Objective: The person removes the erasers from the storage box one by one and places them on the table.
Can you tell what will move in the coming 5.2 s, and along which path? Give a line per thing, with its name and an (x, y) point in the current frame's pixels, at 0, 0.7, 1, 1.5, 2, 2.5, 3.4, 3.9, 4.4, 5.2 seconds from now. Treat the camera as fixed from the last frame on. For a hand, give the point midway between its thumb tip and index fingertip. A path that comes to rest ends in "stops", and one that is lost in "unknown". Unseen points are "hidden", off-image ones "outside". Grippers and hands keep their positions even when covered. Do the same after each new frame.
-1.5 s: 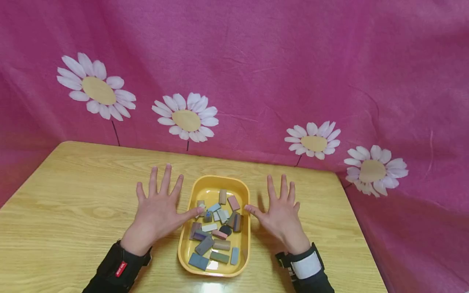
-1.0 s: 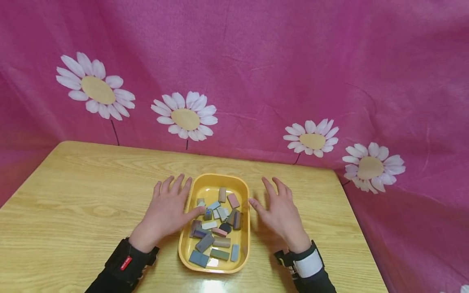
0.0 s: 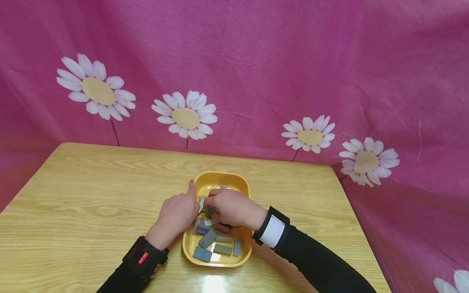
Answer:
small blue-gray eraser: (210, 211) (248, 199) (272, 216) stops
brown eraser: (238, 216) (238, 216) (238, 216) (238, 216) (238, 216) (248, 210) (264, 200) (259, 206) stops
right hand: (216, 209) (254, 196) (277, 208) (276, 202) (242, 200) (233, 217) (265, 202) (261, 201) (234, 184) (210, 204)

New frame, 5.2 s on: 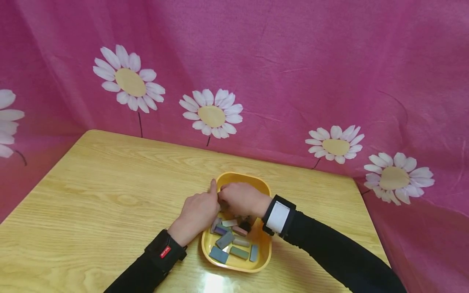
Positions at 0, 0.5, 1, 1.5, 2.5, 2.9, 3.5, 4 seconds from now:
thin pale green eraser: (228, 201) (232, 200) (289, 181) (302, 196) stops
wide gray eraser: (224, 240) (224, 240) (224, 240) (224, 240) (224, 240) (239, 230) (263, 213) (291, 248)
right hand: (229, 204) (236, 195) (288, 180) (300, 192) (227, 232) (222, 238) (268, 218) (294, 244)

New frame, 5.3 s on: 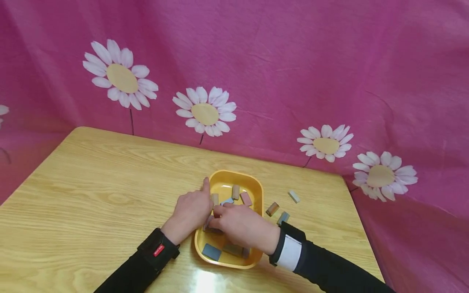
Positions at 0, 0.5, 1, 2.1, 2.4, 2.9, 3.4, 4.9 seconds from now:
dark purple eraser: (215, 230) (220, 226) (224, 221) (304, 228) stops
mauve eraser: (209, 222) (209, 222) (209, 222) (209, 222) (209, 222) hidden hidden (278, 194)
right hand: (221, 225) (214, 226) (229, 223) (293, 207) (252, 199) (215, 229) (216, 226) (275, 192)

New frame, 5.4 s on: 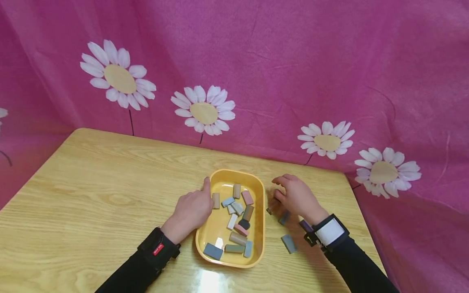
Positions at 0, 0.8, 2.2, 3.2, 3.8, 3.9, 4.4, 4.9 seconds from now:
beige eraser: (215, 200) hidden (270, 197) stops
wide blue eraser: (213, 251) (213, 251) (213, 251) (215, 254) (251, 208) (269, 203) (295, 213) (295, 214)
right hand: (274, 185) (220, 201) (269, 194) (216, 249) (251, 210) (266, 205) (293, 212) (288, 210)

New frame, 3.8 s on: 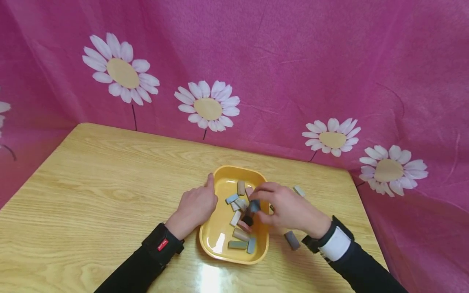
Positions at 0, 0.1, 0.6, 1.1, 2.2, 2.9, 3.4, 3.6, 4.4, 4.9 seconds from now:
wide blue eraser: (255, 206) (273, 201) (298, 211) stops
olive green eraser: (237, 245) (237, 245) (237, 245) (237, 245) (238, 242) (290, 234) hidden hidden hidden hidden
left hand: (216, 182) (216, 182) (216, 182) (216, 182) (217, 182) (216, 182) (217, 182) (227, 181) (249, 202) (251, 203)
right hand: (255, 208) (270, 203) (296, 209) (291, 208) (242, 237) (290, 222) (268, 206) stops

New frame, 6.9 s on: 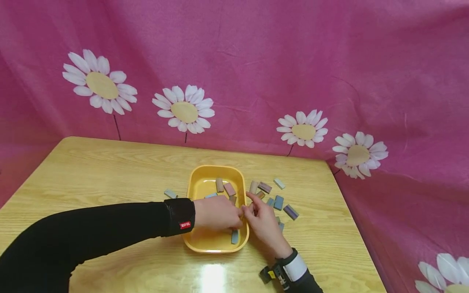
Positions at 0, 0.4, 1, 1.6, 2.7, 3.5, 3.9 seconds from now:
left hand: (235, 225) (233, 220) (184, 196) (183, 196) (234, 233) (185, 196) (152, 198)

